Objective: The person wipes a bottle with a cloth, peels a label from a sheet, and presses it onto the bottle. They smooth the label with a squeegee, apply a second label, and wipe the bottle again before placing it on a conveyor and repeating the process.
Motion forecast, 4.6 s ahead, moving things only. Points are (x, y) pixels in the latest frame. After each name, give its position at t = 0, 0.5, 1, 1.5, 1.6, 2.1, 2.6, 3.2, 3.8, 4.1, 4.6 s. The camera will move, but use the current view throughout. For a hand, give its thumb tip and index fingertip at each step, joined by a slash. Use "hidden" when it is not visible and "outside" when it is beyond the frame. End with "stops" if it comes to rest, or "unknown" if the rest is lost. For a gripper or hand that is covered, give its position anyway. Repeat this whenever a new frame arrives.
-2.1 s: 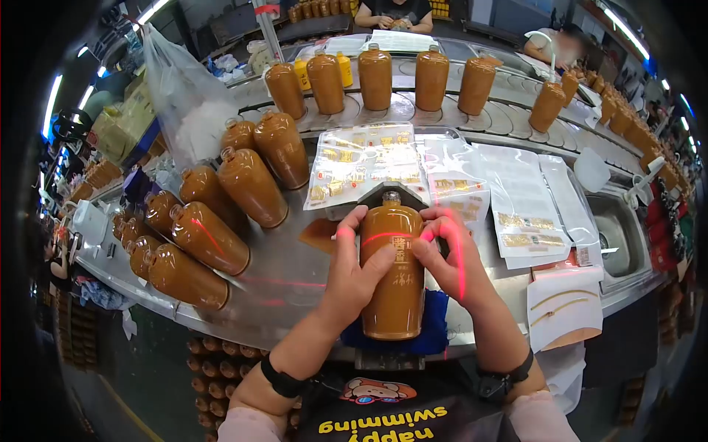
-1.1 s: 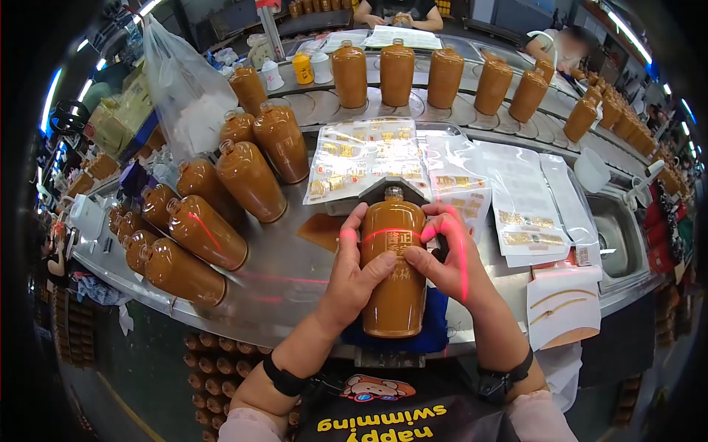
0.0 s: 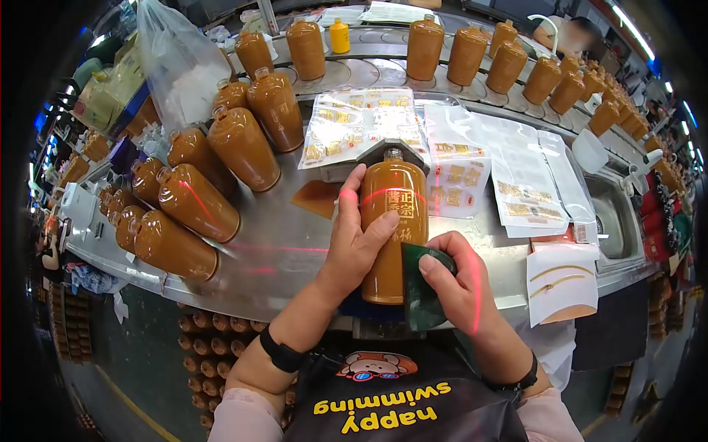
green squeegee card: (424, 286) (423, 285) (423, 286) (444, 271) (456, 248) (449, 263) (441, 278) (424, 287) (421, 287) (433, 281) (428, 253)
right hand: (423, 261)/(424, 256) (425, 259)/(428, 253) (426, 260)/(428, 254) (447, 251)/(447, 238) (460, 245)/(460, 211) (434, 244)/(410, 202) (445, 251)/(444, 234) (429, 259)/(428, 249) (428, 258)/(428, 250) (440, 258)/(440, 248) (436, 247)/(413, 201)

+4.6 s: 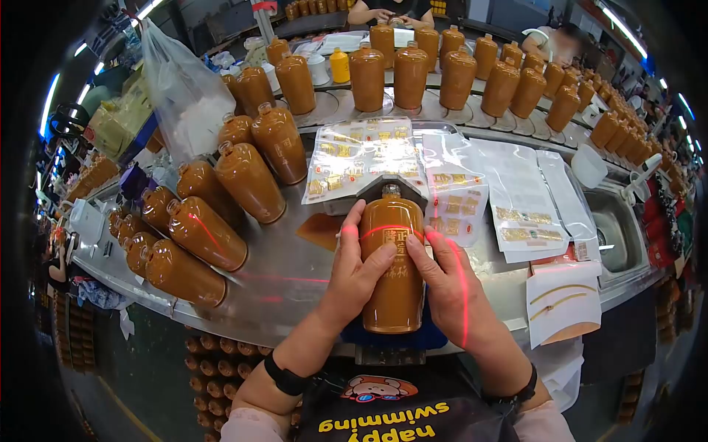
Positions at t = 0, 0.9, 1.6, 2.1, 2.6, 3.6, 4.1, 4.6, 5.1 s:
brown ceramic bottle: (393, 262) (394, 261) (393, 260) (391, 259) (369, 248) (239, 207) stops
brown ceramic bottle: hidden hidden hidden hidden hidden hidden (351, 65) (394, 72) (399, 105)
green squeegee card: (425, 287) (412, 235) (402, 215) (393, 255) (414, 245) (452, 228) (467, 181) (480, 127) (490, 71)
small white cloth: hidden hidden (346, 255) (355, 204) hidden hidden hidden (185, 203) (287, 182)
left hand: (389, 246)/(364, 207) (391, 243)/(363, 204) (356, 291)/(335, 234) (354, 227)/(351, 191) (358, 179)/(386, 198) (207, 177)/(203, 180) (221, 186)/(197, 167) (206, 226)/(191, 199) (292, 195)/(292, 158)
right hand: (435, 280)/(411, 238) (421, 238)/(415, 218) (417, 225)/(417, 212) (387, 264)/(386, 244) (391, 309)/(389, 294) (457, 208)/(454, 186) (413, 67)/(404, 54) (400, 52)/(408, 47) (449, 27)/(449, 33)

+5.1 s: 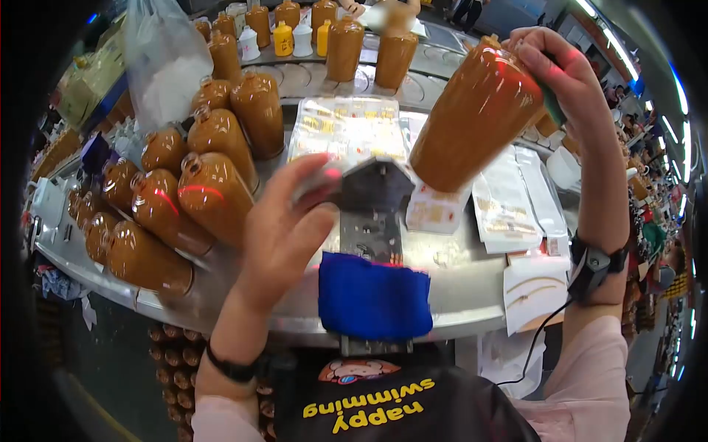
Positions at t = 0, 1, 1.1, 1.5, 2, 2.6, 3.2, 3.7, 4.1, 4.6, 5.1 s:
brown ceramic bottle: (473, 119) (385, 246) (384, 246) (380, 245) (373, 247) (379, 244) stops
green squeegee card: (552, 105) hidden hidden hidden hidden (529, 194) hidden hidden hidden (423, 235) (422, 235)
gold character label: hidden hidden hidden hidden (491, 173) (473, 227) (387, 239) (383, 232) stops
small white cloth: (315, 186) hidden hidden hidden hidden (335, 255) (338, 209) hidden hidden hidden hidden
left hand: (329, 206)/(319, 152) (385, 221)/(369, 202) (387, 231)/(363, 200) (381, 241)/(349, 199) (374, 323)/(337, 235) (386, 321)/(350, 246) (389, 263)/(346, 202) (378, 245)/(348, 199) (382, 242)/(349, 194) (376, 240)/(349, 195) (379, 247)/(348, 195)
right hand: (527, 48)/(520, 52) (458, 175)/(455, 161) (470, 163)/(483, 157) (467, 157)/(473, 159) (503, 170)/(506, 169) (510, 213)/(522, 209) (393, 205)/(404, 195) (387, 194)/(397, 189) (387, 192)/(397, 186) (402, 249)/(412, 189) (403, 250)/(412, 189)

